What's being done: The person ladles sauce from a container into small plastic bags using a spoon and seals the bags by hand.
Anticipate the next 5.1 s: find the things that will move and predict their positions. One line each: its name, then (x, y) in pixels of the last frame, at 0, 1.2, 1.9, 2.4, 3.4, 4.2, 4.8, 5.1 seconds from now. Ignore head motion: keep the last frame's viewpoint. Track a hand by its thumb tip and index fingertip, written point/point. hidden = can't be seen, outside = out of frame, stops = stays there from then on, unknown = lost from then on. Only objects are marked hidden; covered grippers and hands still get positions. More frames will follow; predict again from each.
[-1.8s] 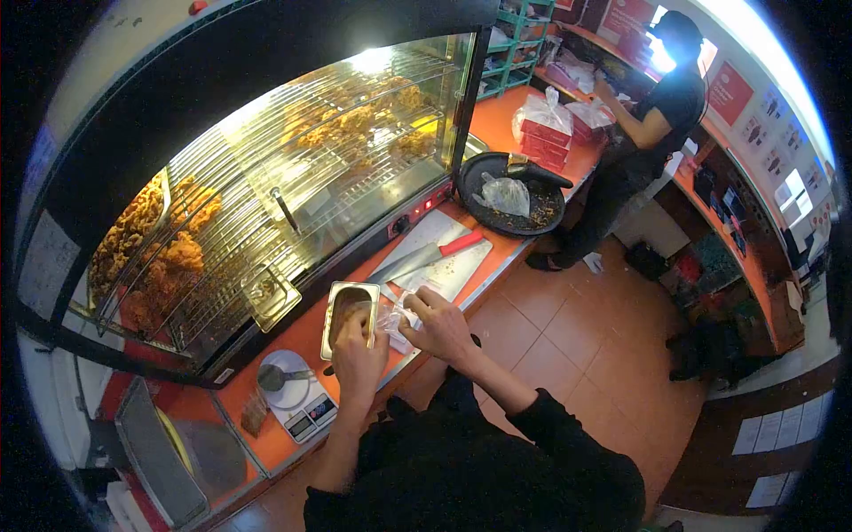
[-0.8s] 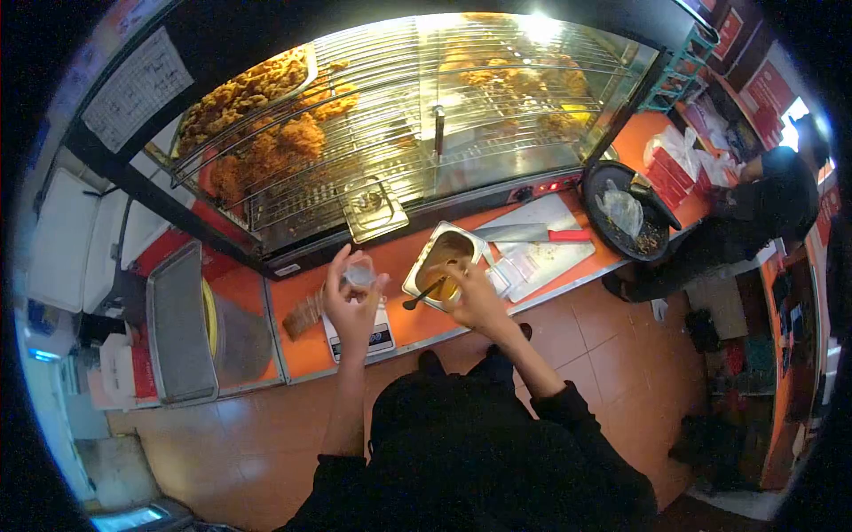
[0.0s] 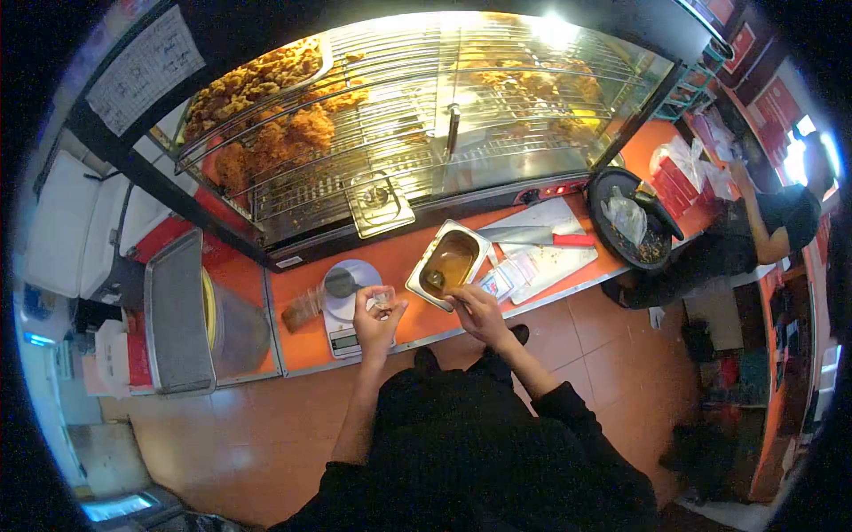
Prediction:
black long-handled spoon: (450, 290) (502, 242) (504, 228) (507, 230) (513, 225) (526, 227) (532, 227) (534, 228)
small clear plastic bag: (379, 303) (388, 261) (404, 253) (413, 250) (451, 243) (455, 245) (458, 249) (459, 251)
left hand: (404, 303)/(384, 291) (408, 262)/(387, 243) (424, 256)/(403, 235) (432, 255)/(412, 230) (470, 253)/(452, 219) (478, 258)/(457, 219) stops
right hand: (451, 298)/(451, 292) (539, 241)/(527, 242) (548, 233)/(535, 231) (550, 235)/(537, 233) (560, 225)/(546, 223) (575, 220)/(559, 221) stops

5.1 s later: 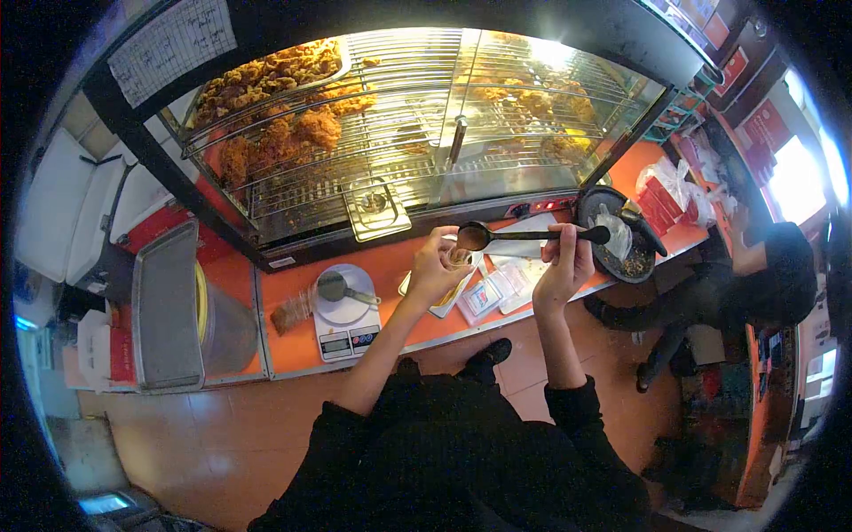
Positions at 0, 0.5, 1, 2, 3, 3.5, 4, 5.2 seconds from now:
black long-handled spoon: (532, 235) (503, 268) (519, 241) (434, 292) stops
small clear plastic bag: (455, 258) (455, 259) (447, 260) (437, 275) (399, 303) (311, 320) (288, 314) hidden
left hand: (471, 267)/(456, 231) (470, 270)/(458, 233) (464, 270)/(449, 233) (438, 270)/(425, 260) (396, 296)/(395, 296) (297, 315)/(296, 319) (285, 318)/(281, 322) (507, 282)/(506, 278)
right hand: (572, 228)/(555, 229) (505, 269)/(508, 267) (563, 237)/(547, 239) (455, 264)/(459, 260) (412, 299)/(416, 288) (447, 272)/(449, 259) (523, 263)/(523, 262) (515, 292)/(528, 283)

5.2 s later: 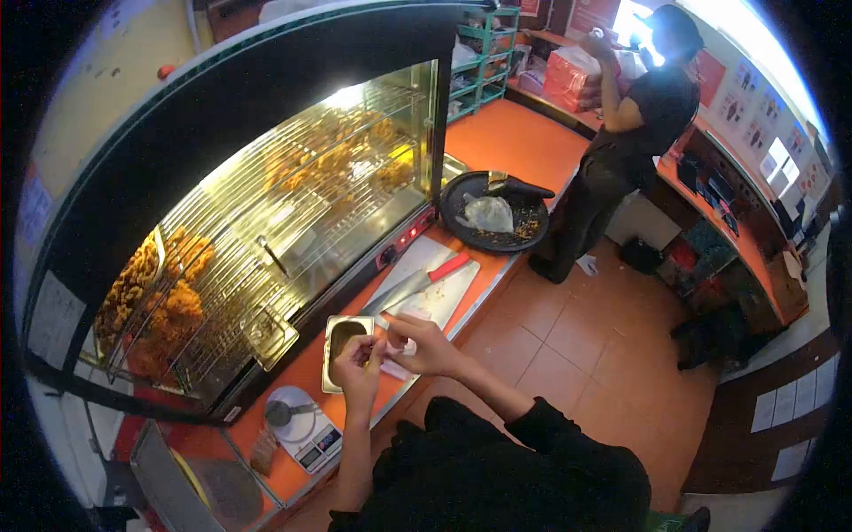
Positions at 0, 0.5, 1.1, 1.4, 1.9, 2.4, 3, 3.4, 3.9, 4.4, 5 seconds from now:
black long-handled spoon: (350, 374) (350, 374) (350, 374) (350, 374) (350, 374) (350, 374) (350, 374) (346, 364) (361, 380) (379, 351) (371, 311)
small clear plastic bag: (386, 346) (432, 332) (494, 321) (483, 329) (418, 359) (385, 358) (316, 391) (288, 418) (313, 422) (314, 416) (295, 385)
left hand: (384, 342)/(381, 339) (444, 326)/(434, 316) (459, 330)/(453, 338) (484, 343)/(479, 348) (425, 371)/(420, 375) (398, 378)/(386, 346) (332, 394)/(307, 375) (306, 416)/(279, 404) (326, 418)/(301, 409) (328, 414)/(303, 404) (309, 382)/(284, 372)
right hand: (387, 352)/(394, 337) (449, 344)/(451, 340) (515, 315)/(524, 315) (493, 352)/(499, 344) (426, 374)/(435, 372) (406, 346)/(403, 343) (354, 363)/(346, 355) (348, 383)/(341, 373) (355, 381)/(354, 377) (393, 337)/(386, 346) (393, 298)/(381, 305)

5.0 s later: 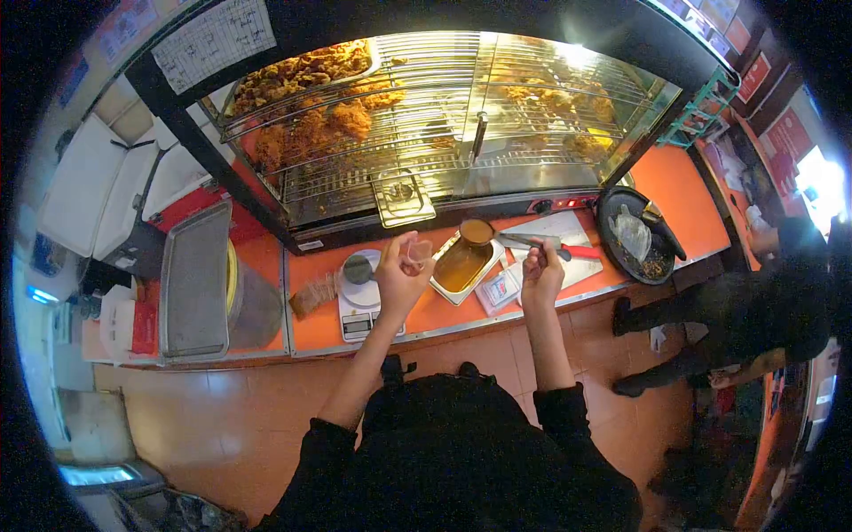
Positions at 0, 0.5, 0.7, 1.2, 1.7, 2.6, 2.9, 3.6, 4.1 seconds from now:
black long-handled spoon: (516, 239) (514, 248) (524, 229) (519, 236) (527, 231) (532, 233) (533, 232) (497, 257) (517, 244)
small clear plastic bag: (417, 254) (429, 246) (434, 242) (439, 239) (466, 245) (465, 251) (462, 247) (456, 246) (454, 249)
left hand: (432, 260)/(416, 237) (444, 253)/(429, 224) (447, 250)/(432, 221) (448, 248)/(434, 220) (476, 254)/(463, 219) (479, 260)/(464, 219) (474, 259)/(461, 222) (468, 253)/(455, 218) (465, 257)/(452, 220)
right hand: (549, 242)/(536, 239) (544, 250)/(532, 248) (557, 234)/(544, 230) (552, 240)/(539, 239) (564, 231)/(550, 231) (570, 228)/(554, 230) (569, 225)/(551, 227) (493, 254)/(493, 252) (542, 242)/(527, 241)

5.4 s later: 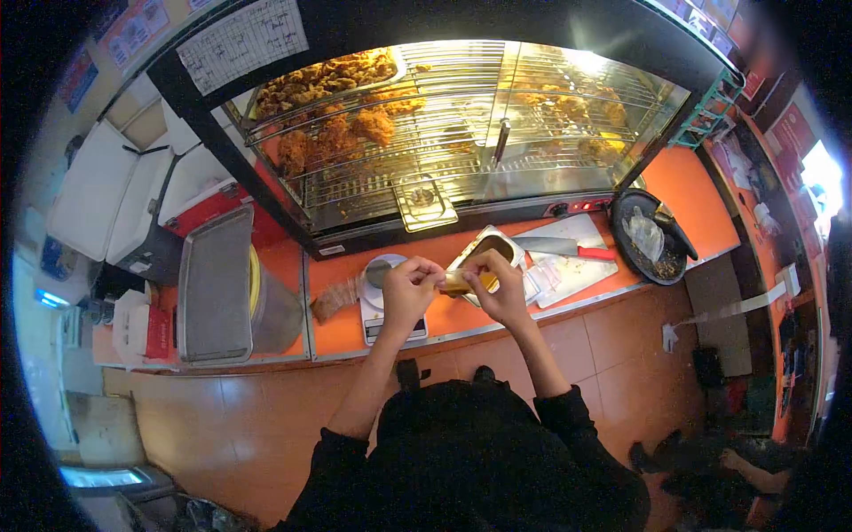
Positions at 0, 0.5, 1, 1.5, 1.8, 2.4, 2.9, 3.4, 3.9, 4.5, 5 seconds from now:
small clear plastic bag: (454, 281) (439, 292) (419, 312) (348, 306) hidden hidden hidden hidden hidden hidden hidden
small clear plastic bag: hidden hidden hidden hidden (552, 275) (535, 265) (562, 282) (590, 308) (596, 327) (630, 338) (626, 352)
left hand: (439, 273)/(439, 273) (429, 284)/(430, 283) (401, 304)/(407, 303) (353, 304)/(355, 305) (366, 297)/(369, 293) (503, 281)/(503, 261) (547, 268)/(544, 268) (593, 295)/(586, 292) (599, 324)/(592, 333) (620, 353)/(633, 324) (622, 362)/(636, 344)
right hand: (468, 273)/(475, 269) (450, 286)/(454, 279) (433, 308)/(438, 299) (565, 280)/(566, 275) (553, 271)/(561, 269) (539, 278)/(540, 274) (587, 286)/(587, 288) (600, 314)/(600, 311) (603, 328)/(601, 328) (643, 347)/(644, 345) (636, 354)/(637, 356)

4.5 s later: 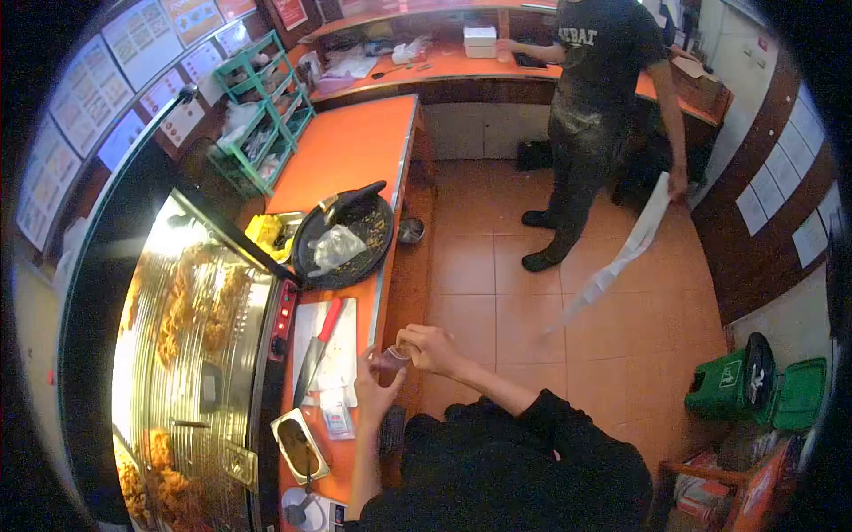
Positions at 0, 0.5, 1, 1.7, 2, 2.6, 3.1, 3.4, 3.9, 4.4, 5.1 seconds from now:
black long-handled spoon: (307, 460) (307, 460) (307, 460) (294, 452) (314, 462) (329, 429) (299, 425) (319, 424) (307, 423) (287, 416) (279, 410)
small clear plastic bag: (390, 359) (400, 374) (367, 461) (358, 512) (348, 498) (337, 502) (293, 512) (289, 509) (284, 510) (266, 499) (266, 472)
left hand: (405, 373)/(380, 346) (412, 378)/(395, 360) (378, 459)/(353, 449) (367, 507)/(346, 504) (358, 493)/(324, 484) (350, 499)/(333, 492) (305, 507)/(285, 500) (296, 502)/(277, 498) (289, 501)/(270, 498) (272, 492)/(255, 491) (277, 468)/(253, 463)
right hand: (406, 346)/(404, 344) (406, 362)/(410, 361) (341, 431)/(320, 419) (290, 461)/(286, 458) (310, 478)/(306, 473) (328, 419)/(327, 428) (302, 413)/(298, 423) (318, 413)/(315, 423) (305, 410)/(301, 421) (282, 407)/(278, 417) (273, 404)/(270, 413)

